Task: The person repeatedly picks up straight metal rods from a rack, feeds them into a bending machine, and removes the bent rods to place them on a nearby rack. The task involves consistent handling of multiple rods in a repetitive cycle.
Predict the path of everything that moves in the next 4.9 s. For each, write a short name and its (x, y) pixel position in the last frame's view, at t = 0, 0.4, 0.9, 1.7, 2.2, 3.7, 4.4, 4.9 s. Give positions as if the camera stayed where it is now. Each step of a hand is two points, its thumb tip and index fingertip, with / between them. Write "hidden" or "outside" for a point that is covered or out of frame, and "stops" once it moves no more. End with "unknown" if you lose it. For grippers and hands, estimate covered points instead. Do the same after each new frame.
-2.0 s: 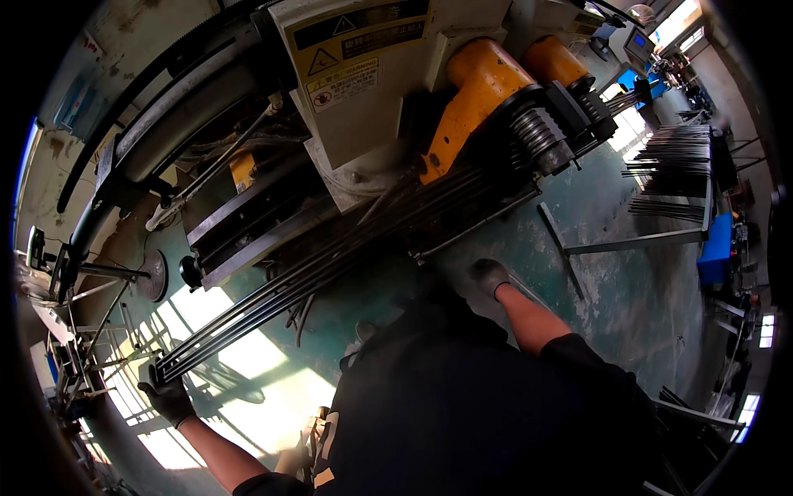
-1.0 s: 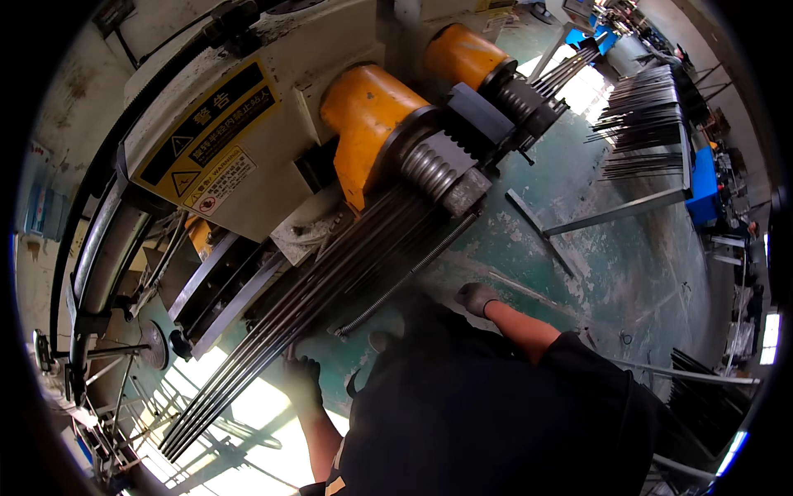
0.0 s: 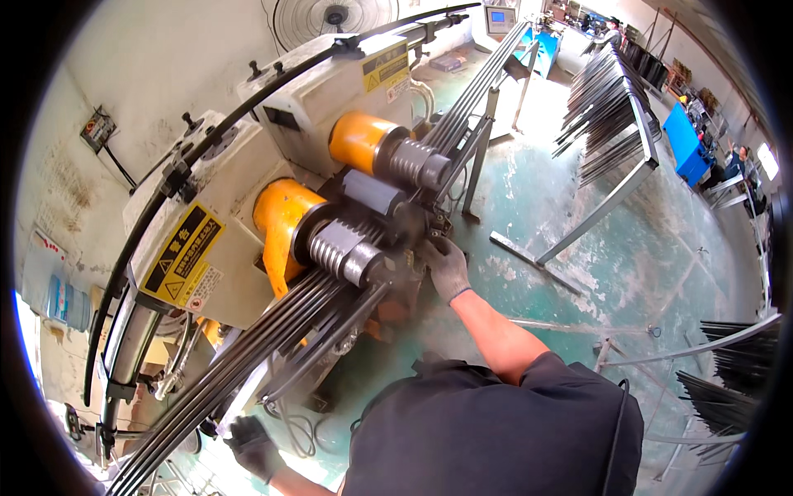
bundle of dark metal rods: (390, 233) (378, 236) (393, 244) (381, 233) (377, 241) (384, 254) (411, 234) (627, 238)
left hand: (222, 436)/(231, 419) (74, 366)/(77, 321) (195, 83)/(193, 82) (213, 102)/(200, 91) (186, 59)/(184, 57) (176, 124)/(163, 123) (164, 160)/(150, 154) (438, 355)/(443, 343)
right hand: (428, 245)/(424, 243) (389, 200)/(393, 194) (391, 190)/(394, 179) (383, 188)/(384, 184) (379, 191)/(379, 185) (383, 205)/(378, 200) (414, 204)/(410, 204) (632, 201)/(630, 204)

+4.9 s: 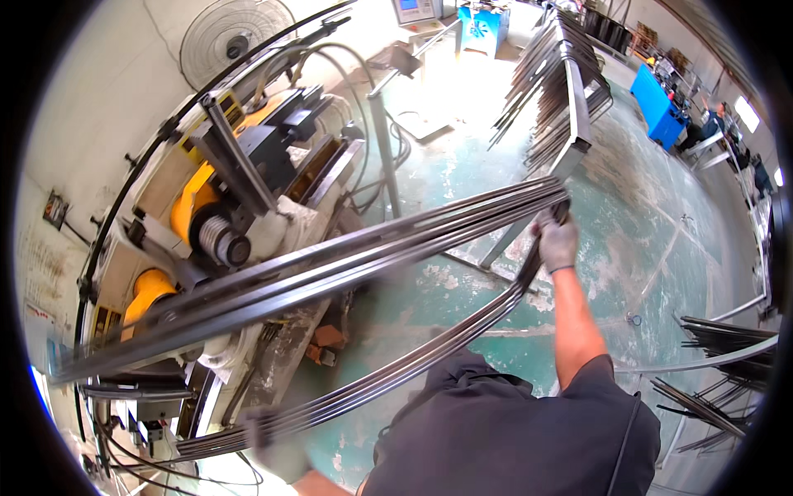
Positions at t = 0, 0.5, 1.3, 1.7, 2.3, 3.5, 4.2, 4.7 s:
bundle of dark metal rods: (530, 267) (613, 159) (586, 86) (573, 67) (573, 67) (573, 67) (573, 67) hidden
left hand: (248, 422)/(258, 411) (461, 283)/(464, 279) (478, 234)/(469, 241) (468, 261)/(460, 266) (441, 189)/(436, 186) (373, 106)/(368, 105) (384, 91)/(377, 90) (407, 266)/(403, 269)
right hand: (545, 209)/(544, 212) (606, 126)/(609, 123) (591, 84)/(589, 77) (565, 89)/(562, 84) (571, 97)/(572, 85) (577, 89)/(584, 78) (584, 100)/(589, 88) (540, 63)/(541, 49)

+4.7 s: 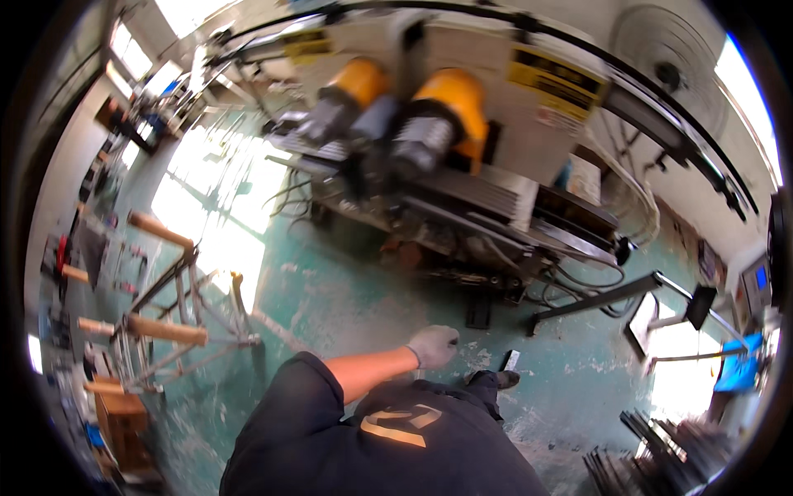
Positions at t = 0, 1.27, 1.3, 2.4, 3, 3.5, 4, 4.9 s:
bundle of dark metal rods: hidden (117, 279) (117, 279) (129, 272) (115, 281) (126, 282) (157, 255) (204, 134)
left hand: (455, 347)/(455, 342) (133, 316)/(132, 317) (134, 314)/(133, 315) (129, 328)/(131, 329) (150, 297)/(146, 292) (177, 305)/(181, 305) (141, 255)/(144, 254) (210, 140)/(217, 140)
right hand: (684, 472)/(699, 471) (210, 259)/(213, 256) (206, 260)/(208, 257) (195, 274)/(199, 273) (227, 282)/(235, 277) (255, 284)/(254, 283) (422, 323)/(433, 316) (412, 204)/(430, 213)

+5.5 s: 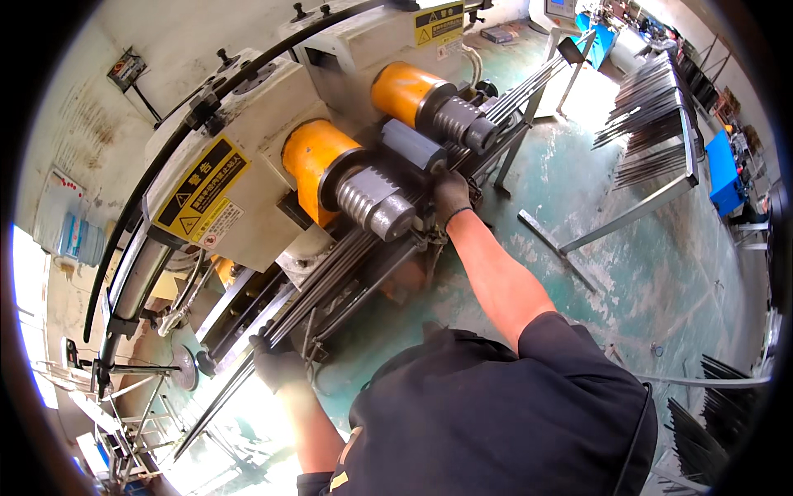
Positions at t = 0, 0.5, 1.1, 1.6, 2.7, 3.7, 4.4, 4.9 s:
bundle of dark metal rods: (384, 229) (384, 229) (365, 240) (349, 248) (217, 385) (365, 243) (365, 243) (416, 200)
left hand: (249, 338)/(260, 326) (222, 372)/(225, 362) (236, 359)/(239, 345) (250, 349)/(256, 333) (176, 443)/(183, 430) (318, 398)/(316, 384) (307, 374)/(314, 367) (225, 384)/(233, 367)
right hand: (430, 168)/(428, 172) (422, 180)/(424, 180) (476, 196)/(462, 198) (478, 227)/(469, 237) (473, 328)/(476, 341) (452, 275)/(464, 280) (468, 294)/(473, 303) (452, 178)/(446, 177)

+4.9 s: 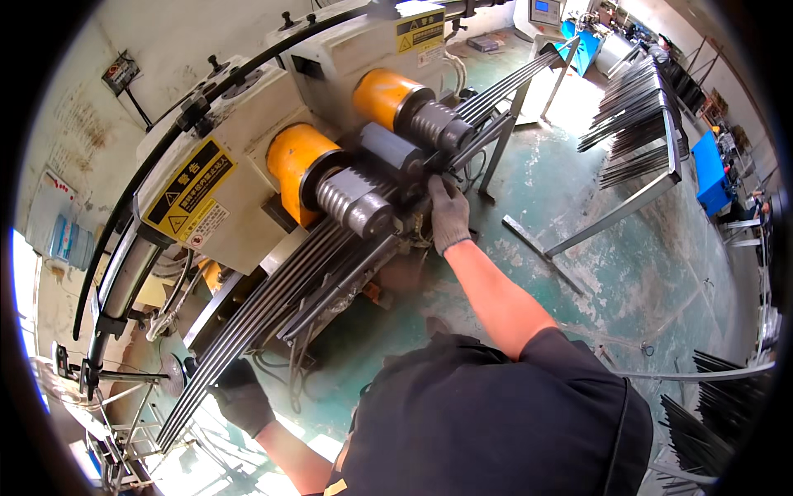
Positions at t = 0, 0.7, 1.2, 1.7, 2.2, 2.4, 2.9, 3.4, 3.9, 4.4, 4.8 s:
bundle of dark metal rods: (396, 198) (394, 191) (411, 198) (409, 193) (410, 192) (411, 192) (414, 188) (414, 186) (409, 184) (416, 182) (467, 164)
left hand: (210, 383)/(217, 367) (65, 304)/(70, 285) (214, 53)/(187, 48) (266, 29)/(243, 21) (259, 31)/(235, 27) (258, 30)/(232, 28) outside/(222, 8) (217, 27)/(203, 27) (202, 47)/(182, 50) (199, 44)/(184, 56) (147, 124)/(153, 116)
right hand: (432, 178)/(428, 178) (407, 144)/(405, 147) (404, 146)/(411, 143) (397, 150)/(402, 150) (401, 149)/(403, 150) (400, 149)/(401, 151) (400, 148)/(400, 151) (403, 164)/(400, 170) (399, 162)/(397, 163) (394, 174)/(390, 172) (417, 174)/(413, 168)

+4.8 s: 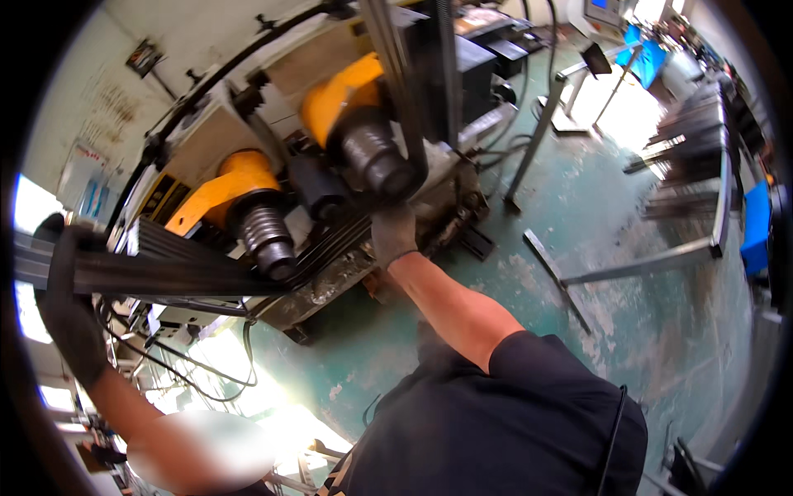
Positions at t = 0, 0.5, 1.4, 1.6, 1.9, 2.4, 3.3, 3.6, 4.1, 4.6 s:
bundle of dark metal rods: (347, 236) (633, 311) (743, 196) hidden hidden hidden hidden hidden hidden hidden
left hand: (79, 238)/(86, 218) (327, 369)/(340, 364) (527, 339)/(519, 333) (499, 375)/(490, 368) (414, 458)/(406, 452) outside outside outside outside (350, 495)/(351, 492)
right hand: (375, 200)/(375, 191) (655, 266)/(651, 267) (713, 229)/(719, 226) (623, 306)/(625, 299) (514, 330)/(514, 317) (357, 419)/(349, 406) (292, 480)/(291, 473) (305, 470)/(304, 460) (361, 443)/(357, 435) (439, 391)/(433, 391)

